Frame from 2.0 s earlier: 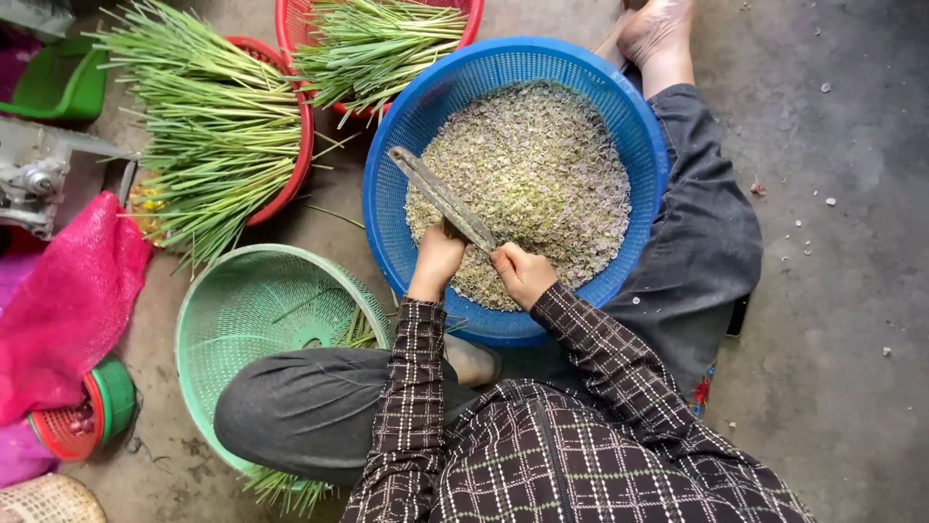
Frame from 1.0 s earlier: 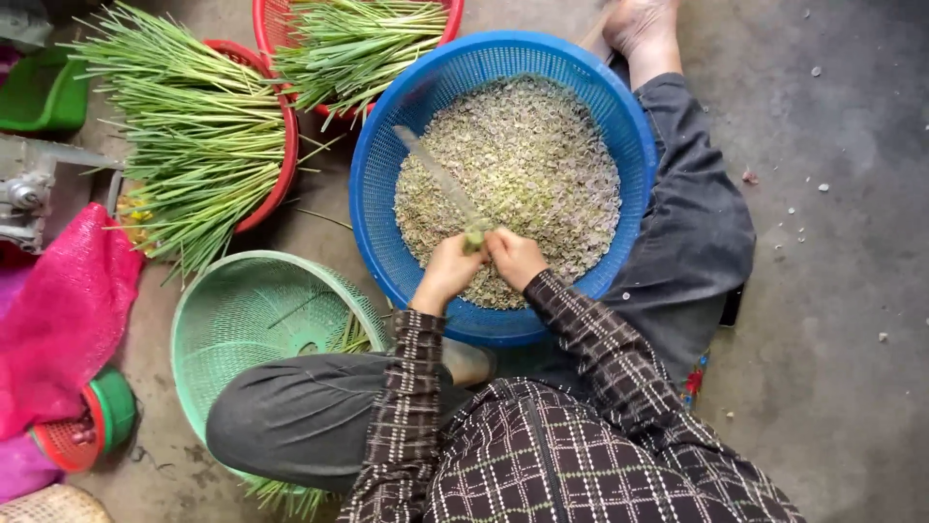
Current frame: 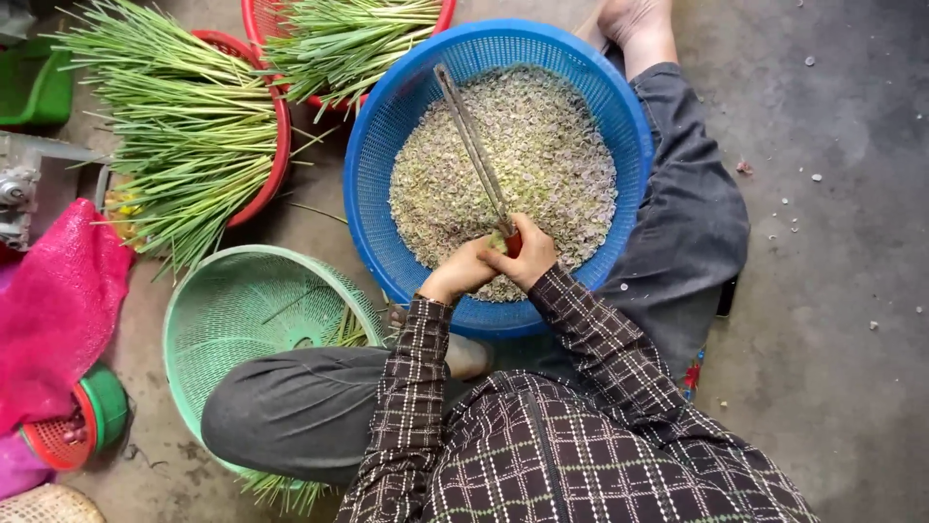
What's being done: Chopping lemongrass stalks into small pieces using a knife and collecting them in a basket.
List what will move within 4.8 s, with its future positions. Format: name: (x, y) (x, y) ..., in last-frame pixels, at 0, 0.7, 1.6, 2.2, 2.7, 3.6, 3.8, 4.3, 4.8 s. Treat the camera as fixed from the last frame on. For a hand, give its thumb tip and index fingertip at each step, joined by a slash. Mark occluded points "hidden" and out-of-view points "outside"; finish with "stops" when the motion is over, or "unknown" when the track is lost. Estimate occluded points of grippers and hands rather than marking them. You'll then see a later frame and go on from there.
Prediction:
slicing knife with orange handle: (478, 158) (478, 166) (474, 196) (455, 206) (444, 204) (455, 198) (448, 199) (452, 199) (460, 196)
bunch of lemongrass stalks: (486, 250) (415, 281) (398, 266) (391, 267) (404, 287) (405, 276) (412, 292) (394, 278) (399, 284)
left hand: (503, 258)/(508, 251) (460, 239)/(460, 219) (427, 219)/(435, 210) (434, 223)/(434, 196) (456, 237)/(459, 236) (452, 230)/(454, 229) (459, 243)/(460, 239) (447, 238)/(445, 228) (446, 241)/(446, 231)
right hand: (477, 250)/(503, 226) (509, 226)/(507, 237) (504, 246)/(509, 253) (508, 248)/(507, 262) (488, 247)/(492, 258) (493, 247)/(494, 256) (488, 243)/(494, 257) (492, 253)/(495, 256) (494, 244)/(500, 254)

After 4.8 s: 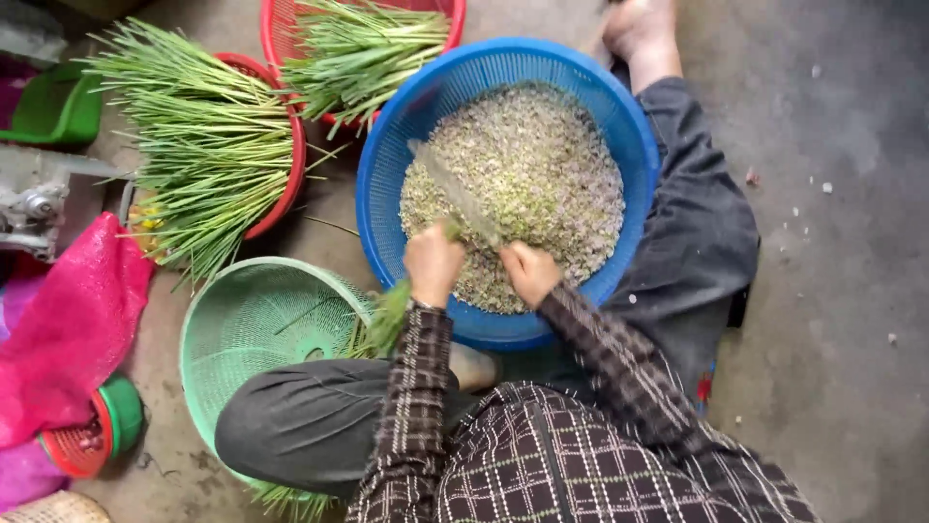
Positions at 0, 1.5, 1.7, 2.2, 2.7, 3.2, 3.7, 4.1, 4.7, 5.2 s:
slicing knife with orange handle: (464, 203) (491, 197) (491, 177) (469, 173) (455, 210) (486, 203) (453, 200) (464, 208) (472, 200) (517, 203)
bunch of lemongrass stalks: (404, 291) (409, 285) (430, 312) (424, 302) (416, 303) (431, 305) (420, 296) (407, 298) (403, 280) (425, 198)
left hand: (451, 248)/(451, 238) (465, 244)/(464, 229) (501, 277)/(490, 268) (486, 268)/(485, 257) (468, 247)/(467, 242) (485, 258)/(486, 259) (474, 249)/(474, 250) (461, 239)/(464, 234) (457, 233)/(457, 223) (505, 171)/(516, 152)
right hand: (498, 251)/(504, 261) (495, 246)/(505, 255) (482, 255)/(501, 252) (500, 243)/(504, 240) (496, 257)/(495, 266) (504, 241)/(498, 258) (496, 245)/(494, 264) (503, 260)/(505, 274) (513, 259)/(508, 258) (537, 244)/(547, 246)

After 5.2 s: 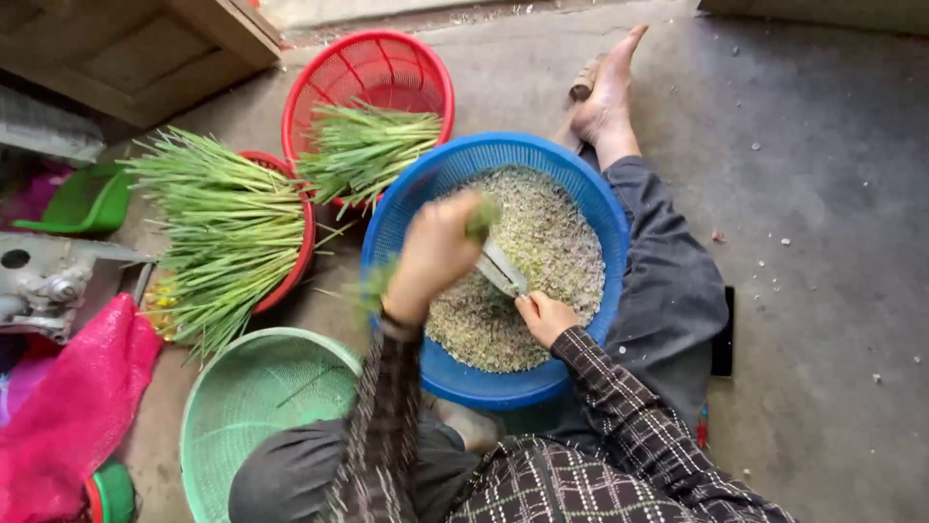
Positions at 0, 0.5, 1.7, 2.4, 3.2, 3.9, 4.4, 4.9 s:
slicing knife with orange handle: (499, 270) (400, 308) stops
bunch of lemongrass stalks: (414, 261) (352, 137) hidden hidden hidden hidden hidden hidden
bunch of lemongrass stalks with pale bulbs: hidden hidden hidden hidden (342, 429) (348, 436) (302, 428) (216, 505)
left hand: (483, 236)/(492, 221) (412, 122)/(408, 116) (421, 204)/(418, 183) (395, 479)/(347, 436) (346, 387)/(321, 386) (367, 390)/(354, 385) (307, 402)/(303, 398) (247, 439)/(246, 452)
right hand: (518, 305)/(529, 307) (688, 261)/(707, 242) (648, 217)/(693, 208) (659, 196)/(693, 186) (658, 191)/(688, 182) stops

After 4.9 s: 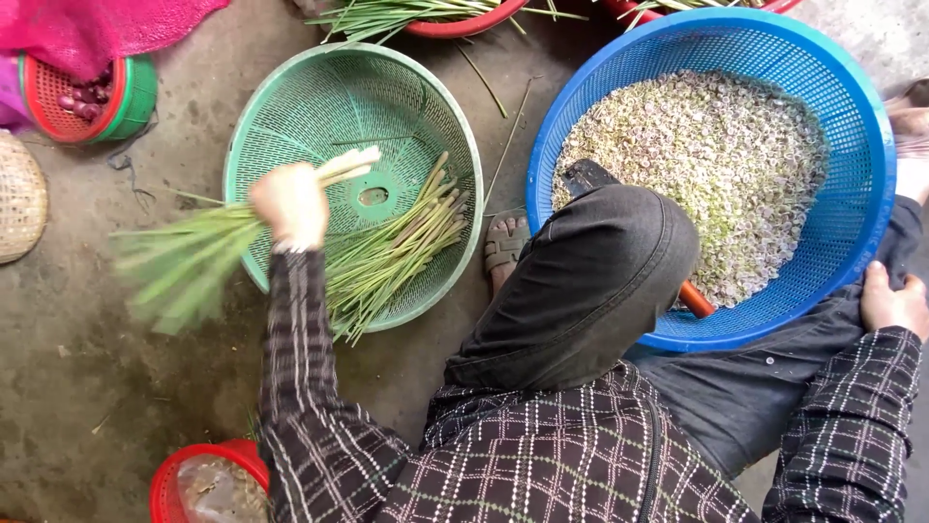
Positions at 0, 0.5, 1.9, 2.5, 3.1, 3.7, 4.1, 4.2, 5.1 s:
bunch of lemongrass stalks with pale bulbs: (250, 221) (331, 259) (632, 119) (665, 160) (683, 176) (720, 122) (705, 117) (691, 110) (591, 183)
left hand: (309, 181)/(303, 193) (364, 224)/(361, 222) (698, 163)/(697, 169) (718, 228)/(721, 211) (740, 227)/(740, 207) (752, 198)/(803, 200) (737, 190)/(762, 192) (741, 187)/(759, 194) (671, 209)/(698, 187)
right hand: (878, 262)/(913, 279) (866, 276)/(900, 285) (780, 187)/(823, 178) outside (768, 201)/(797, 210) (849, 275)/(862, 263) (814, 267)/(825, 267) (812, 257)/(813, 264) (690, 213)/(681, 226)

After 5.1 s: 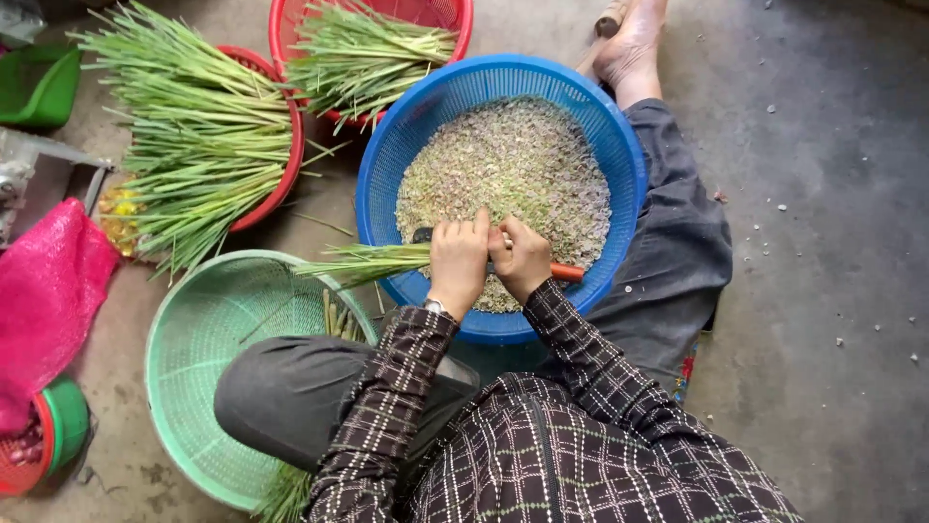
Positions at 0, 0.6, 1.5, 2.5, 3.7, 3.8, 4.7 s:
slicing knife with orange handle: (501, 256) (483, 275) (444, 245) (458, 229) (442, 243) (453, 219) (447, 230)
bunch of lemongrass stalks with pale bulbs: (414, 257) (360, 264) (375, 301) (405, 311) (378, 300) (408, 309) (372, 295)
left hand: (484, 232)/(485, 209) (439, 225)/(432, 216) (424, 250)/(427, 243) (450, 269)/(455, 258) (423, 259)/(427, 255) (450, 271)/(453, 262) (425, 255)/(425, 260)
right hand: (489, 231)/(499, 240) (526, 296)/(529, 273) (485, 288)/(487, 296) (484, 269)/(486, 282) (480, 285)/(486, 299) (484, 268)/(488, 280) (486, 277)/(492, 287)

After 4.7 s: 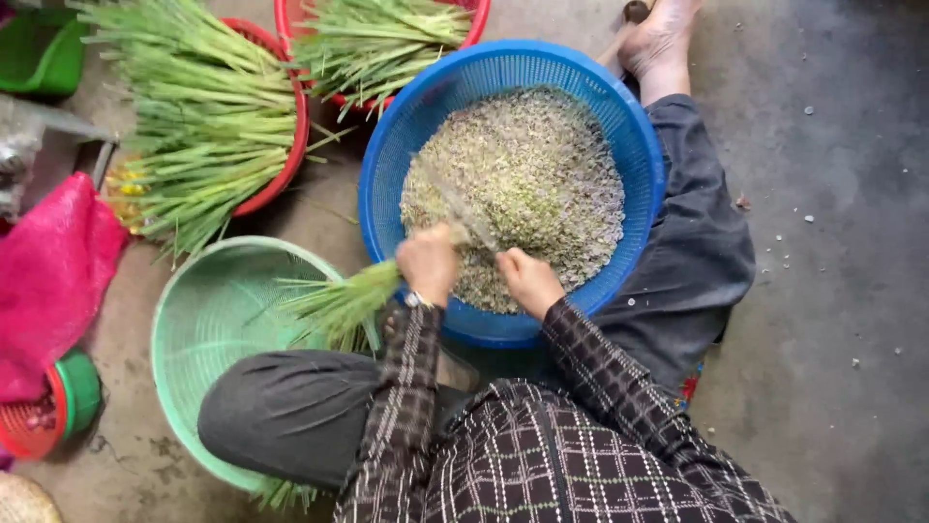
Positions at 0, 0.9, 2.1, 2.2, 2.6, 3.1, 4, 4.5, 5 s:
slicing knife with orange handle: (464, 214) (454, 203) (458, 230) (465, 207) (485, 189) (503, 181) (507, 143) (512, 64) (465, 222)
bunch of lemongrass stalks with pale bulbs: (385, 276) (395, 286) (390, 292) (415, 304) (429, 298) (427, 302) (429, 252) (437, 244) (405, 277)
left hand: (441, 238)/(441, 242) (453, 240)/(452, 240) (448, 231)/(445, 229) (468, 245)/(469, 242) (500, 254)/(494, 259) (511, 282)/(504, 285) (457, 205)/(459, 188) (466, 218)/(468, 190) (447, 224)/(438, 210)
right hand: (503, 266)/(508, 275) (495, 253)/(500, 266) (501, 269)/(505, 278) (498, 253)/(505, 266) (512, 231)/(510, 241) (490, 255)/(515, 231) (488, 232)/(498, 218) (499, 200)/(502, 184) (503, 270)/(504, 276)

